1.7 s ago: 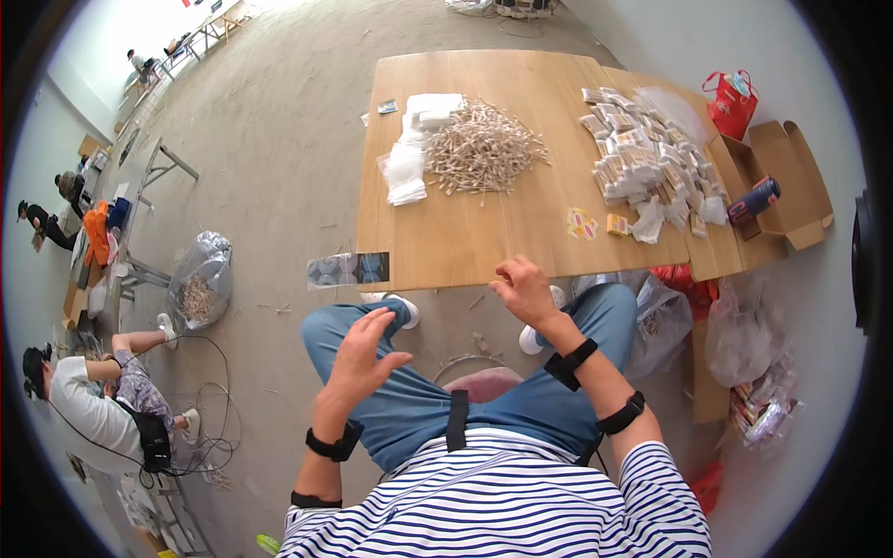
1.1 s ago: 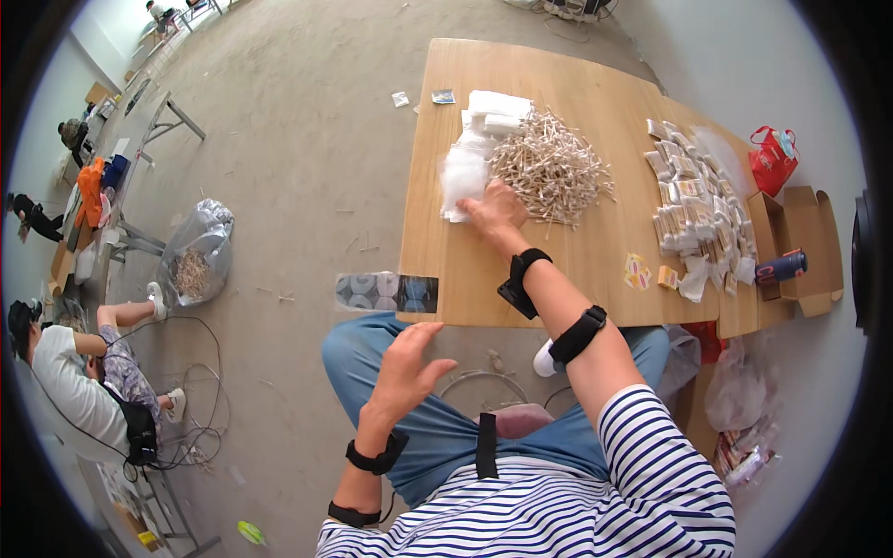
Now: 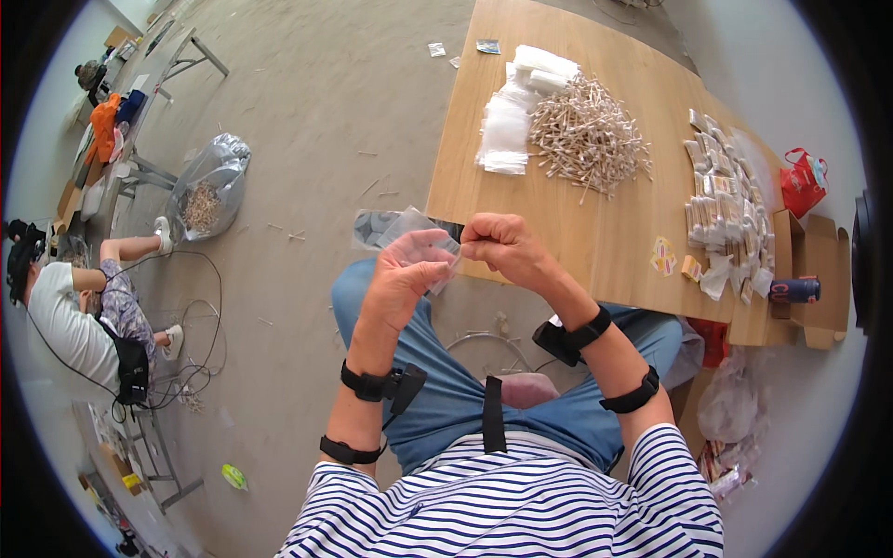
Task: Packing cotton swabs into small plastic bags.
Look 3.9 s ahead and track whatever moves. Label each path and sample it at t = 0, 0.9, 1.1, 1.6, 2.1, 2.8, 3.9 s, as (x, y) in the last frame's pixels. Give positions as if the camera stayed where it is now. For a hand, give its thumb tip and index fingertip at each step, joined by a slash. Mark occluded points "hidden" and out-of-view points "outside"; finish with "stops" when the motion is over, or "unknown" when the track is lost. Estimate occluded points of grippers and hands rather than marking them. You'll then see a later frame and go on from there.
small clear plastic bag: (419, 247) (316, 236) (323, 230) (329, 221) (325, 219) (293, 193) hidden
left hand: (442, 267)/(443, 233) (339, 218)/(335, 225) (350, 212)/(346, 219) (358, 205)/(353, 213) (361, 222)/(353, 209) (311, 199)/(302, 193) (533, 284)/(529, 237)
right hand: (464, 248)/(467, 250) (477, 247)/(486, 247) (477, 249)/(487, 247) (476, 248)/(486, 247) (475, 248)/(485, 247) (463, 242)/(476, 238) (575, 195)/(591, 195)

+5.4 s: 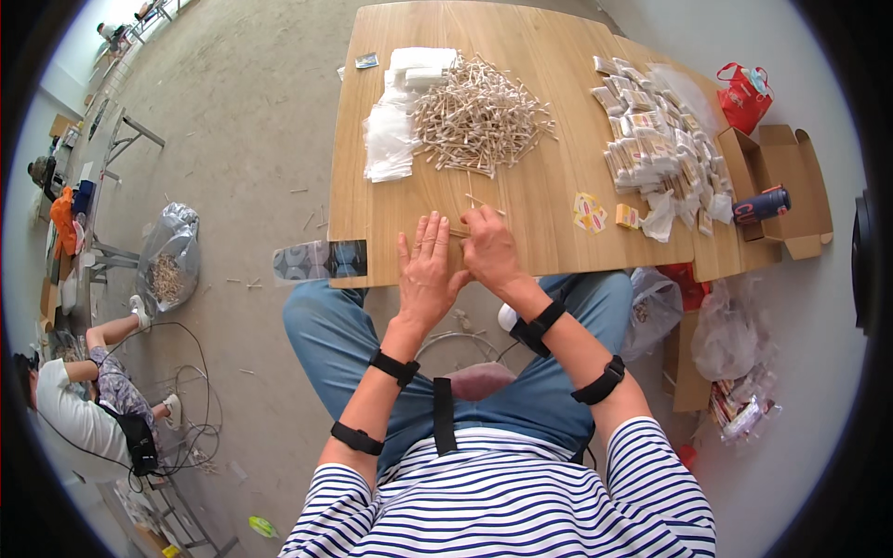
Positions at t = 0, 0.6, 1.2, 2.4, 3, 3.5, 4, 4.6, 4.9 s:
left hand: (470, 277)/(441, 220) (471, 295)/(454, 225) (471, 292)/(452, 223) unknown
right hand: (468, 238)/(465, 221) (494, 211)/(498, 208) (470, 219)/(476, 215) (488, 198)/(491, 196) (478, 206)/(479, 206) (470, 219)/(473, 218) (462, 218)/(463, 218) (473, 215)/(475, 215) (469, 215)/(469, 216)

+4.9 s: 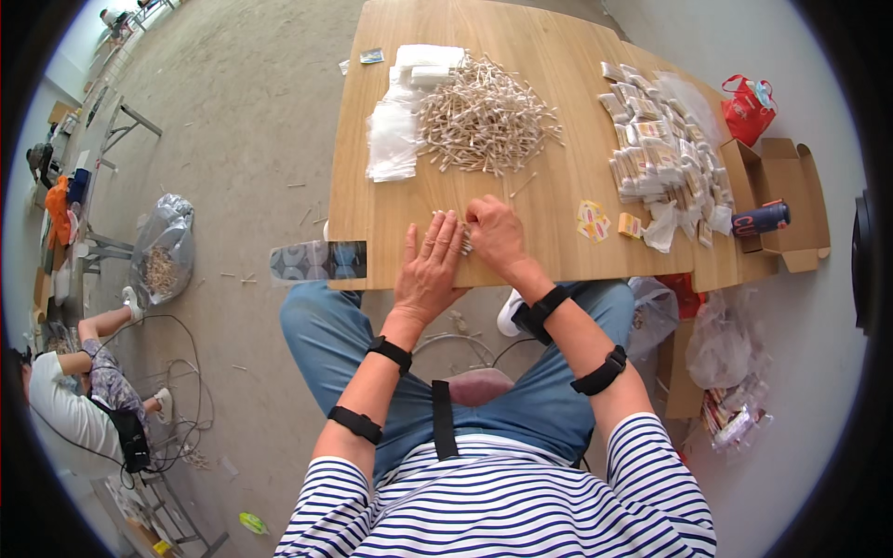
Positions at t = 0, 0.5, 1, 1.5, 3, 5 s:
right hand: (473, 218)/(473, 219) (526, 193)/(532, 194) (503, 162)/(505, 164) (489, 212)/(490, 208) (514, 190)/(512, 191) (499, 199)/(499, 198)

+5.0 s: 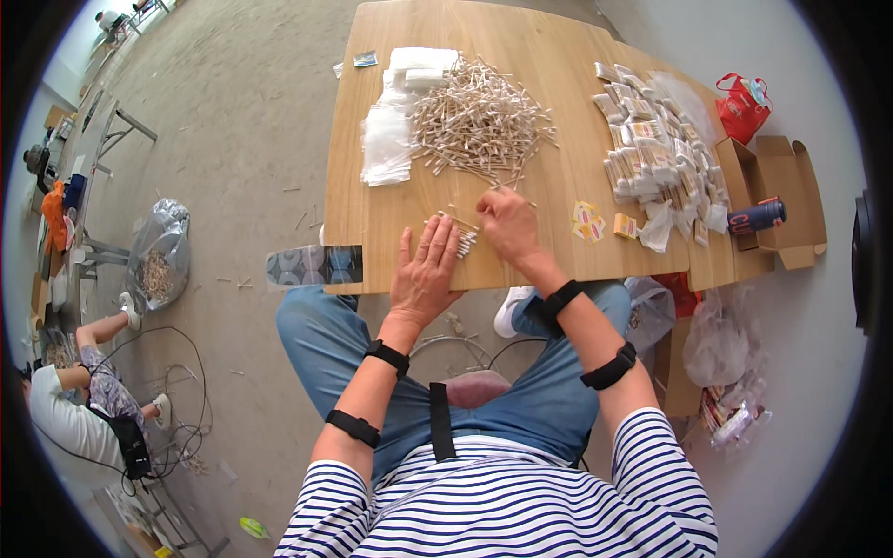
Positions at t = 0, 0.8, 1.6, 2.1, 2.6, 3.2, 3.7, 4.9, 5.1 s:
small bunch of cotton swabs: (459, 240) (462, 240) (459, 240) (449, 242) (449, 241) (451, 241) (450, 238) (448, 241) (442, 246)
left hand: (464, 290)/(456, 228) (466, 287)/(457, 224) (460, 287)/(457, 226) (453, 276)/(443, 227) (454, 276)/(444, 226) (456, 275)/(444, 226) (452, 277)/(444, 224) stops
right hand: (495, 201)/(495, 200) (527, 199)/(524, 200) (505, 215)/(506, 210) (504, 208)/(516, 178) (516, 211)/(523, 204) (503, 174)/(506, 166) (474, 204)/(466, 193) (465, 299)/(468, 225) (452, 287)/(455, 225)

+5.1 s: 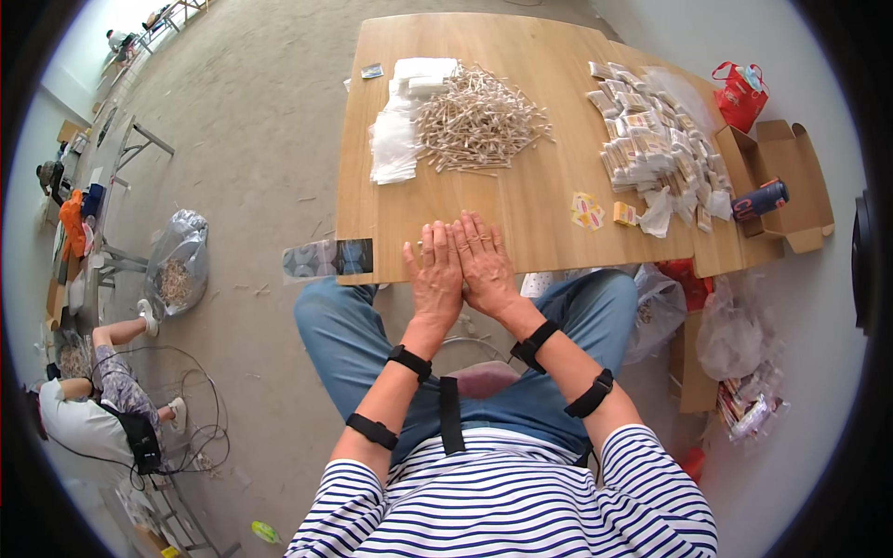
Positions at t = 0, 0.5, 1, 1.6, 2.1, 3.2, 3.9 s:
small bunch of cotton swabs: (446, 243) (430, 242) stops
left hand: (453, 269)/(447, 226) (437, 289)/(414, 227) (428, 283)/(413, 224) (423, 283)/(418, 228) (426, 295)/(416, 255) (430, 292)/(415, 254) (428, 279)/(413, 249)
right hand: (458, 283)/(457, 221) (444, 285)/(444, 224) (434, 279)/(440, 224) (446, 274)/(440, 222) (445, 273)/(440, 224) (440, 278)/(440, 223) (443, 269)/(439, 224)

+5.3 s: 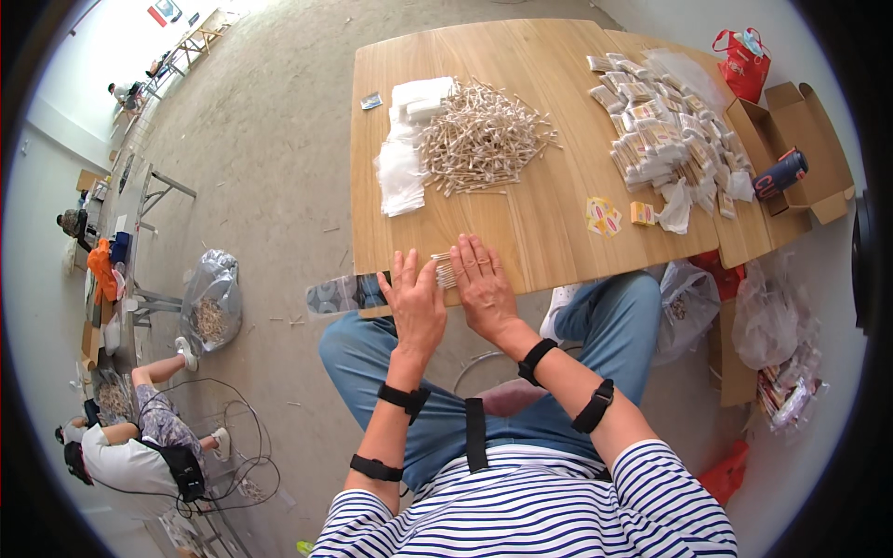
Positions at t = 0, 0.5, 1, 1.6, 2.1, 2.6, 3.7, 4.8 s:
small yellow paper label: hidden hidden hidden (608, 222) (608, 222) (607, 216) (473, 323) (463, 272)
left hand: (439, 288)/(434, 266) (452, 302)/(427, 260) (457, 318)/(425, 258) (449, 313)/(427, 261) (447, 313)/(434, 258) (450, 320)/(430, 258) (460, 317)/(457, 316) (446, 321)/(427, 298)
right hand: (467, 287)/(456, 248) (463, 291)/(456, 248) (461, 301)/(453, 255) (461, 299)/(454, 253) (463, 300)/(451, 255) (596, 223)/(616, 219) (484, 316)/(482, 309) (475, 290)/(483, 251)

